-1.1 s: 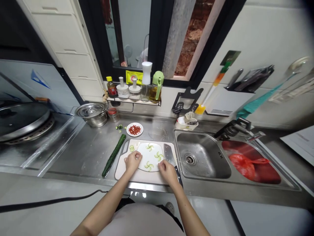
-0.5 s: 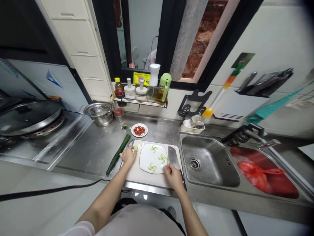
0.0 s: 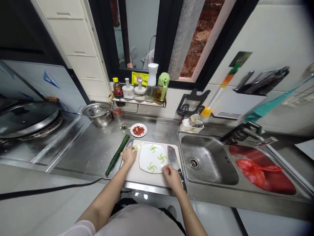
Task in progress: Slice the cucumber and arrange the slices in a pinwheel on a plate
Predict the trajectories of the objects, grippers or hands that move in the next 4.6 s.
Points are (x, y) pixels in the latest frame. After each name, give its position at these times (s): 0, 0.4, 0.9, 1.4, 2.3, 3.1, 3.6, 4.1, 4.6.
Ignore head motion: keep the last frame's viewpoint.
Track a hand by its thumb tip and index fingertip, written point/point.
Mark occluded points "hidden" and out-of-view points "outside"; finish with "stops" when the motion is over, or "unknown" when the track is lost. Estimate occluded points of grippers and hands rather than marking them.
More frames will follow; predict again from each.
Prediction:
thin cucumber slices: (134, 149) (135, 149) (148, 145) (150, 144) (151, 149) (152, 150) (152, 149) (153, 148) (149, 151)
left hand: (135, 151)/(134, 149) (137, 149)/(137, 148) (148, 146)/(145, 142) (149, 145)/(146, 141) (151, 148)/(150, 146) (151, 148)/(151, 150) (151, 149)/(151, 150) (150, 149)/(151, 149) (148, 149)/(147, 145)
right hand: (164, 168)/(164, 171) (163, 166)/(163, 170) (156, 147)/(156, 148) (152, 145)/(152, 148) (153, 147)/(153, 149) (154, 149)/(155, 151) (154, 150)/(154, 152) (153, 148)/(154, 150) (151, 151)/(150, 153)

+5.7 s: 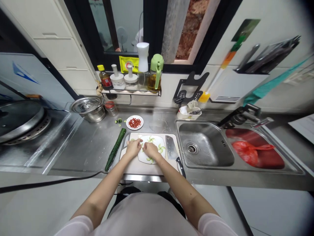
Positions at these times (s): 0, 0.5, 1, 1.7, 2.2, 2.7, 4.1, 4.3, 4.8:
thin cucumber slices: hidden hidden hidden hidden hidden hidden (136, 141) (140, 140) (145, 139)
left hand: (139, 144)/(142, 142) (139, 146)/(143, 144) (139, 145)/(141, 144) (141, 146)/(142, 144) (142, 146)/(143, 144) (142, 146)/(143, 144) (136, 139)/(135, 138) (140, 139)/(138, 137) (145, 141)/(144, 137)
right hand: (144, 147)/(144, 148) (145, 147)/(144, 146) (146, 148)/(146, 148) (145, 150)/(143, 149) (144, 150)/(144, 149) (144, 150)/(144, 149) (158, 152)/(156, 152) (154, 144)/(152, 143) (147, 139)/(147, 141)

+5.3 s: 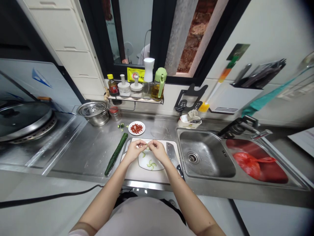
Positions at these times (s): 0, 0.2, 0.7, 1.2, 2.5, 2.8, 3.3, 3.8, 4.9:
thin cucumber slices: (148, 146) (148, 146) (148, 147) (147, 146) (143, 151) stops
left hand: (147, 146)/(146, 145) (146, 146)/(146, 146) (146, 147)/(147, 147) (146, 148)/(145, 144) (142, 153)/(141, 151) stops
right hand: (149, 144)/(149, 146) (149, 145)/(148, 146) (150, 146)/(150, 148) (148, 146)/(149, 148) (146, 150)/(145, 151) (146, 150)/(144, 151) (145, 150)/(145, 151) (148, 149)/(148, 151) (148, 151)/(148, 152)

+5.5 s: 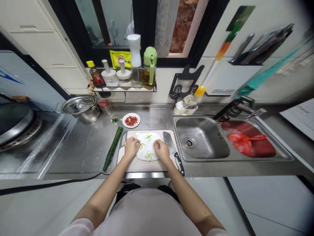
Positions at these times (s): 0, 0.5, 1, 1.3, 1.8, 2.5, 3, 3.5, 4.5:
small red chili piece: hidden hidden hidden hidden hidden hidden hidden (140, 119) (150, 134)
left hand: (140, 144)/(140, 143) (140, 143)/(139, 143) (140, 143)/(139, 143) (139, 143)/(139, 143) (139, 151)/(138, 147) (135, 152)/(132, 146) (135, 151)/(132, 146) (136, 151)/(132, 146) (140, 142)/(139, 139)
right hand: (156, 143)/(154, 144) (166, 145)/(165, 146) (165, 147)/(163, 148) (154, 154)/(153, 153) (152, 154)/(151, 154) (145, 122)/(144, 122) (139, 122)/(138, 120) (141, 119)/(140, 120) (151, 135)/(150, 136)

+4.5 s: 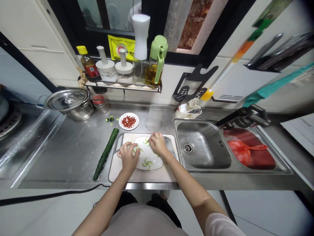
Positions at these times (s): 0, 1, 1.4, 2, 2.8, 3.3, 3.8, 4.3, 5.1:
left hand: (138, 149)/(136, 145) (146, 141)/(147, 142) (146, 142)/(146, 142) (146, 141)/(146, 141) (142, 139)/(142, 137) (126, 121)/(126, 119) stops
right hand: (150, 141)/(149, 141) (149, 141)/(148, 142) (150, 141)/(149, 141) (149, 141)/(149, 141) (157, 141)/(156, 141) (162, 152)/(161, 152) (162, 153)/(160, 153) stops

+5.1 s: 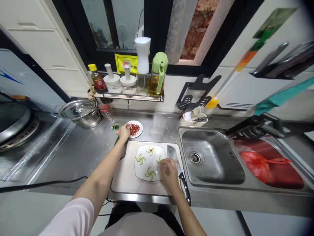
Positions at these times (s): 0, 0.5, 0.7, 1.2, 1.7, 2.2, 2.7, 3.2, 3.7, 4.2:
small red chili piece: (130, 127) (137, 131) (141, 134) (155, 148) (159, 152) (159, 158) stops
right hand: (162, 164)/(160, 164) (161, 164)/(159, 164) (161, 159)/(159, 159) (160, 151)/(157, 150) (161, 157)/(159, 157) (164, 161)/(163, 162) stops

